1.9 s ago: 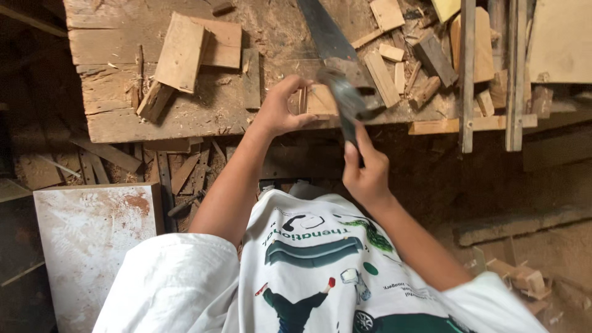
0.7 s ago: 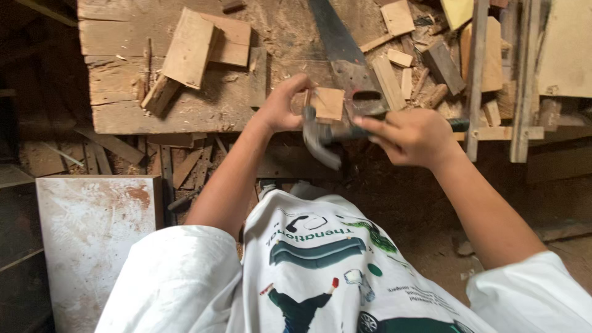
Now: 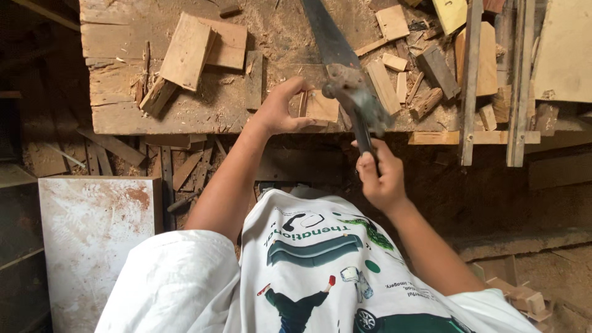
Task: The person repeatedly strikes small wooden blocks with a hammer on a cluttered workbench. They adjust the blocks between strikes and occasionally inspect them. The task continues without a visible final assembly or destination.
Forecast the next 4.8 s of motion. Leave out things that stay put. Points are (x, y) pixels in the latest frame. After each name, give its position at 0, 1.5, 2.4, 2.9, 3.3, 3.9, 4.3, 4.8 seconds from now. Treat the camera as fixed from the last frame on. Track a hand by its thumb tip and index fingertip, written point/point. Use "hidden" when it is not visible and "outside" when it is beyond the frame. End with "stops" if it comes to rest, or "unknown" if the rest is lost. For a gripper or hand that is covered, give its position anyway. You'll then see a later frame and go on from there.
claw hammer with black handle: (363, 134) (358, 154) (355, 146) (353, 145) (345, 113) (335, 93) (328, 101) (332, 98)
small nailed wooden block assembly: (319, 106) (319, 111) (293, 103) (296, 98) (291, 95) (296, 96) (293, 96) (298, 96)
left hand: (311, 124)/(306, 92) (314, 124)/(307, 94) (295, 90)/(288, 86) (291, 94)/(286, 88) (289, 84)/(284, 72) (306, 74)/(289, 73) (301, 76)/(288, 66) (300, 76)/(288, 73)
right hand: (362, 158)/(357, 147) (353, 161)/(352, 163) (355, 159)/(349, 170) (348, 156)/(346, 163) (343, 126)/(349, 102) (333, 106)/(341, 77) (327, 114)/(334, 90) (332, 110)/(340, 86)

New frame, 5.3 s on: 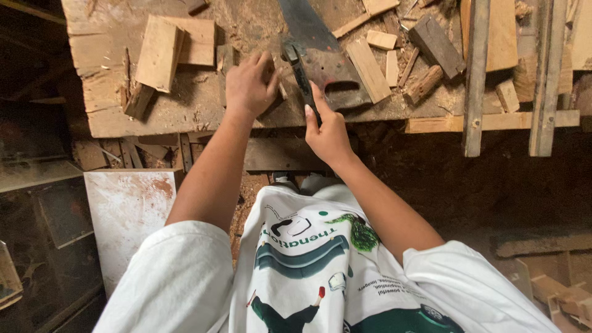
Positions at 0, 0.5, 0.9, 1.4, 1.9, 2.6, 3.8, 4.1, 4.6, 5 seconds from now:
claw hammer with black handle: (306, 91) (303, 86) (302, 89) (306, 88) (337, 97) (349, 130) (320, 108) (319, 119) (325, 103) (306, 90)
small nailed wooden block assembly: (278, 91) (275, 92) (274, 91) (276, 90) (267, 83) (260, 85) (273, 103) (270, 101) (277, 102) (279, 106)
left hand: (280, 69)/(265, 52) (276, 68)/(264, 50) (275, 70)/(266, 66) (277, 70)/(268, 62) (263, 73)/(253, 67) (257, 109)/(232, 64) (275, 123)/(254, 77) (276, 122)/(259, 85) (279, 121)/(261, 83) (279, 127)/(268, 89)
right hand: (307, 109)/(311, 83) (309, 106)/(312, 81) (308, 110)/(309, 86) (309, 109)/(312, 85) (338, 110)/(335, 86) (344, 147)/(347, 119) (316, 125)/(316, 97) (313, 140)/(315, 112) (299, 128)/(315, 107) (290, 123)/(295, 93)

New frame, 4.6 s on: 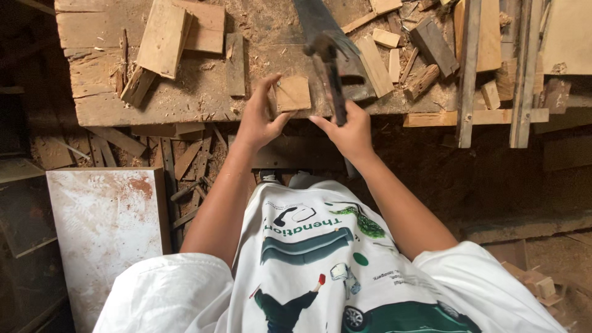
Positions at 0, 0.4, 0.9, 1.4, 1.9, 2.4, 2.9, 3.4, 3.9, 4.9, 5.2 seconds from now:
claw hammer with black handle: (338, 97) (320, 84) (321, 86) (322, 86) (337, 103) (317, 84) (316, 82) (322, 85) (336, 119) (324, 121) (324, 120)
left hand: (291, 113)/(278, 74) (290, 119)/(281, 81) (292, 121)/(286, 79) (297, 120)/(287, 82) (299, 116)/(283, 79) (297, 119)/(286, 81) stops
right hand: (312, 121)/(327, 101) (304, 115)/(308, 87) (315, 117)/(312, 82) (314, 119)/(315, 81) (323, 132)/(335, 99) (313, 117)/(313, 79) (314, 115)/(314, 77) (314, 109)/(320, 86) (328, 141)/(331, 139) (320, 134)/(327, 141) (325, 134)/(334, 139)

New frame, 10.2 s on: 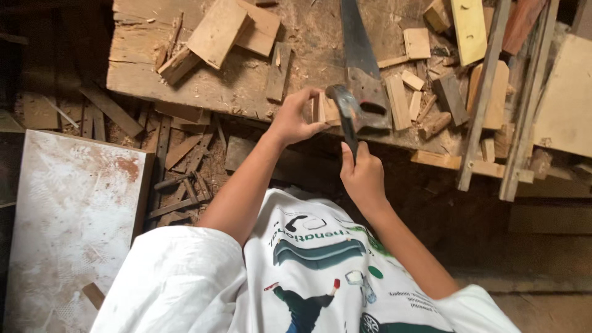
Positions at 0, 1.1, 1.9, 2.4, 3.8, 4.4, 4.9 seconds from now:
claw hammer with black handle: (350, 132) (346, 138) (350, 136) (368, 134) (355, 128) (368, 133) (345, 135)
right hand: (340, 147)/(349, 155) (342, 148)/(350, 158) (345, 150)/(354, 162) (355, 144)/(358, 142) (349, 144)/(359, 153) (352, 141)/(357, 146) (342, 146)/(352, 157)

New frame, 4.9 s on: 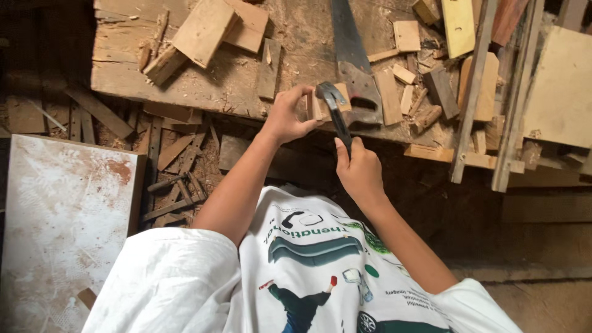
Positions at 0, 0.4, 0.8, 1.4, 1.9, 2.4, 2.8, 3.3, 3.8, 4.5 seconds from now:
claw hammer with black handle: (341, 130) (370, 115) (344, 126) (367, 122) (339, 127) (348, 120) (338, 113) (337, 91) (333, 99) (346, 92)
small nailed wooden block assembly: (328, 102) (330, 101) (328, 100) (330, 103) (325, 101) (318, 96) (322, 99) (321, 103) (318, 104) (314, 109)
left hand: (319, 121)/(313, 90) (318, 122)/(311, 88) (317, 121)/(311, 88) (319, 124)/(313, 91) (315, 121)/(311, 88) (307, 112)/(305, 79) (309, 116)/(306, 83) (298, 117)/(312, 81) (303, 120)/(304, 82) (305, 105)/(317, 88)
right hand: (338, 141)/(349, 152) (357, 132)/(357, 135) (342, 141)/(352, 153) (350, 137)/(353, 138) (335, 142)/(347, 155) (337, 131)/(346, 141) (332, 125)/(341, 139) (324, 120)/(335, 91) (330, 124)/(334, 99) (325, 106)/(337, 109)

